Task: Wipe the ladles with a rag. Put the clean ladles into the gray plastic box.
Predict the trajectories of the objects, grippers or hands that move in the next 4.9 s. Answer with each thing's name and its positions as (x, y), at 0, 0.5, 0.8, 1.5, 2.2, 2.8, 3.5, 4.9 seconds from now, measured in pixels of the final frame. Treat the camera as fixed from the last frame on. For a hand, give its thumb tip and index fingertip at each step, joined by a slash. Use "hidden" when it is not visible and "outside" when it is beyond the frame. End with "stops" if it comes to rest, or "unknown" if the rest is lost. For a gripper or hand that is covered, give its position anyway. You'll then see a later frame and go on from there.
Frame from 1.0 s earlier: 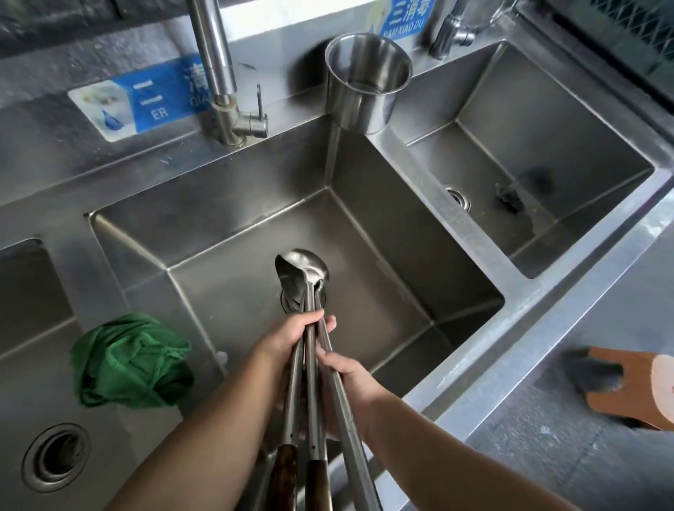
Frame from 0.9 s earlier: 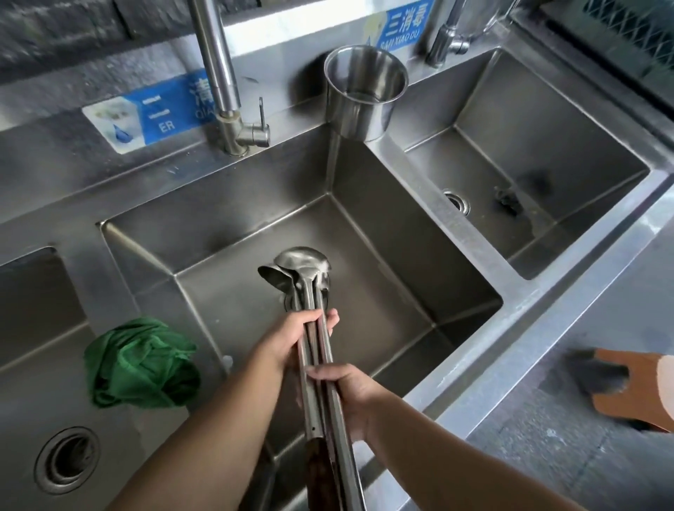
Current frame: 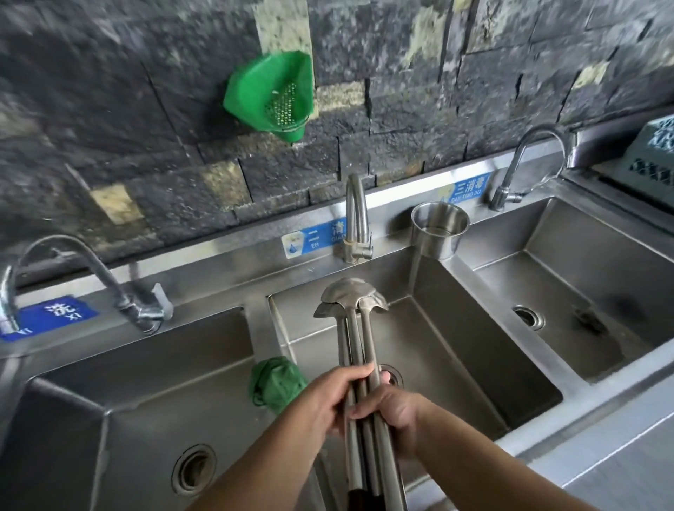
bunch of long steel ladles: (361, 395) (273, 421) (186, 510) outside outside hidden hidden hidden
left hand: (379, 371)/(388, 379) (289, 375)/(300, 386) (211, 439)/(215, 457) outside outside unknown
right hand: (346, 423)/(323, 415) (253, 446)/(235, 448) outside outside outside unknown

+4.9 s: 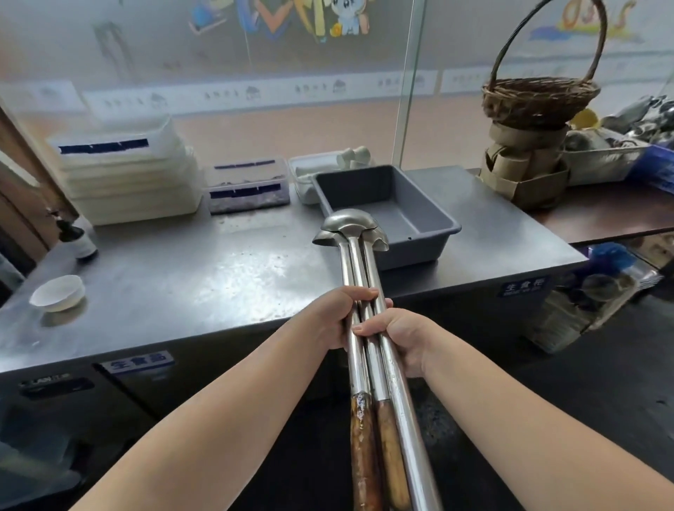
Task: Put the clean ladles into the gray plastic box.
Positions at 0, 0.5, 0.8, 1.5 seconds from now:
bunch of long steel ladles: (369, 348) (375, 262) (395, 230) (392, 229)
left hand: (377, 297)/(389, 305) (381, 229)/(390, 237) (397, 205)/(404, 211) (385, 208)/(392, 215)
right hand: (355, 335)/(350, 338) (367, 250)/(363, 254) (387, 222)/(382, 226) (384, 219)/(381, 223)

